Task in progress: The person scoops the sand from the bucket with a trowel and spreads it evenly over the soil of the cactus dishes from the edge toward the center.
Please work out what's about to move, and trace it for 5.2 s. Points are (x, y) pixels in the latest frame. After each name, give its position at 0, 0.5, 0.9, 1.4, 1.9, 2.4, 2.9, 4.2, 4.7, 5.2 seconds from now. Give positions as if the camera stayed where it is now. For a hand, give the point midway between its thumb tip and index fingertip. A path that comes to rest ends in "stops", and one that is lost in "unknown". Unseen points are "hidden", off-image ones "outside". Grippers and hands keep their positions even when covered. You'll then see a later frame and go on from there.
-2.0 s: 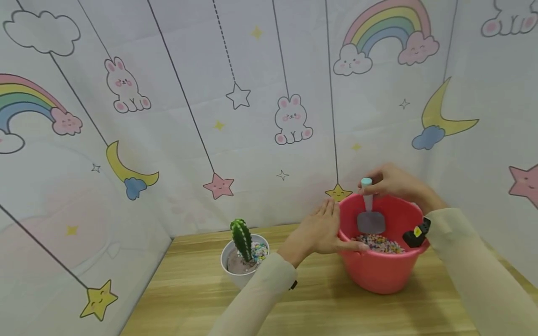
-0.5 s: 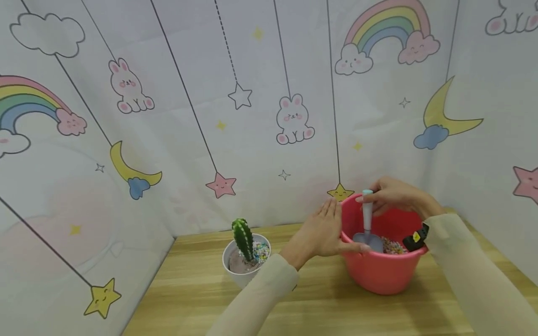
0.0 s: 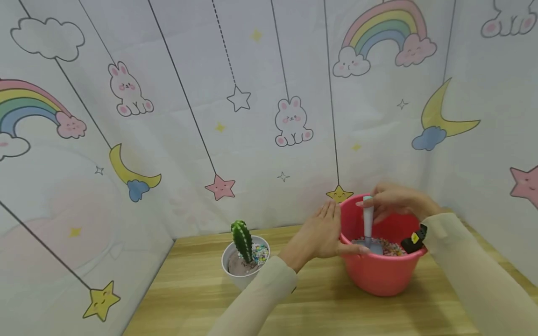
light blue plastic trowel: (368, 231) (371, 233) (371, 230) (377, 221) (381, 206) (384, 197) (384, 196) (388, 197) (387, 197) (384, 194)
right hand: (354, 208) (355, 211) (360, 202) (374, 192) (386, 179) (398, 172) (398, 172) (401, 173) (401, 173) (399, 169)

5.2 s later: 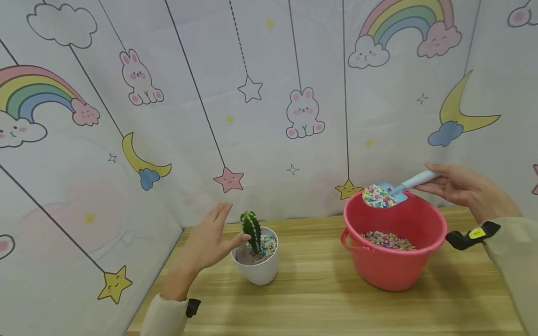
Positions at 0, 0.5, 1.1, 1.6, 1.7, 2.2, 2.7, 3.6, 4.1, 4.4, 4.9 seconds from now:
light blue plastic trowel: (398, 190) (384, 187) (362, 184) (339, 187) (335, 188) (317, 195) (298, 203) (291, 213) (288, 219) stops
left hand: (237, 219) (241, 238) (244, 242) unknown
right hand: (414, 165) (399, 161) (375, 159) (351, 164) (348, 164) (332, 169) (315, 178) (305, 187) (300, 190) stops

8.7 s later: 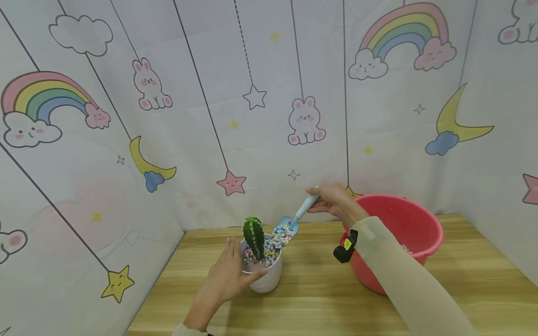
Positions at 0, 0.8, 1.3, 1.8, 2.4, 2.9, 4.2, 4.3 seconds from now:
light blue plastic trowel: (294, 220) (291, 222) (290, 223) (291, 221) (295, 220) (291, 222) (284, 218) (285, 216)
right hand: (303, 191) (299, 193) (294, 194) (296, 193) (300, 191) (296, 192) (277, 190) (279, 189)

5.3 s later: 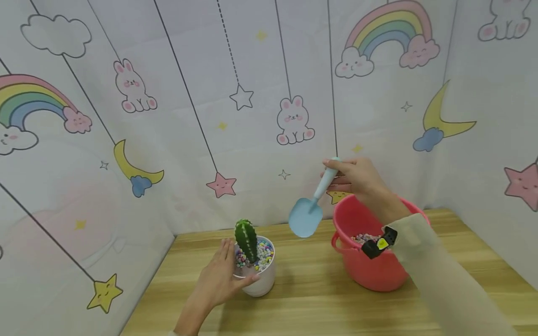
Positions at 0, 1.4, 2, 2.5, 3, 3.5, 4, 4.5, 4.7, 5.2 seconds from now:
light blue plastic trowel: (314, 201) (388, 189) (392, 191) (393, 194) (392, 196) (379, 197) (366, 210) (371, 219) (372, 221) (371, 228)
left hand: (242, 255) (296, 220) (321, 223) (340, 224) (347, 221) stops
right hand: (317, 165) (395, 153) (396, 156) (391, 159) (385, 161) (365, 171) (349, 195) (354, 201) (357, 201) (360, 204)

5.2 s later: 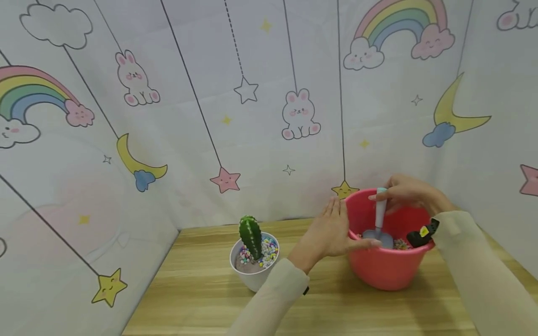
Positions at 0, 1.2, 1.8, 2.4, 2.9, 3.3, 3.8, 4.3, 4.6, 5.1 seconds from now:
light blue plastic trowel: (378, 226) (380, 226) (387, 219) (390, 204) (390, 198) (392, 197) (393, 197) (391, 196) (390, 194) (380, 191)
left hand: (355, 218) (355, 218) (356, 219) (355, 218) (354, 218) (353, 216) (339, 213) (281, 209) (241, 213) (234, 239)
right hand: (367, 201) (367, 202) (382, 190) (395, 178) (401, 174) (404, 173) (403, 173) (404, 170) (403, 169) (391, 166)

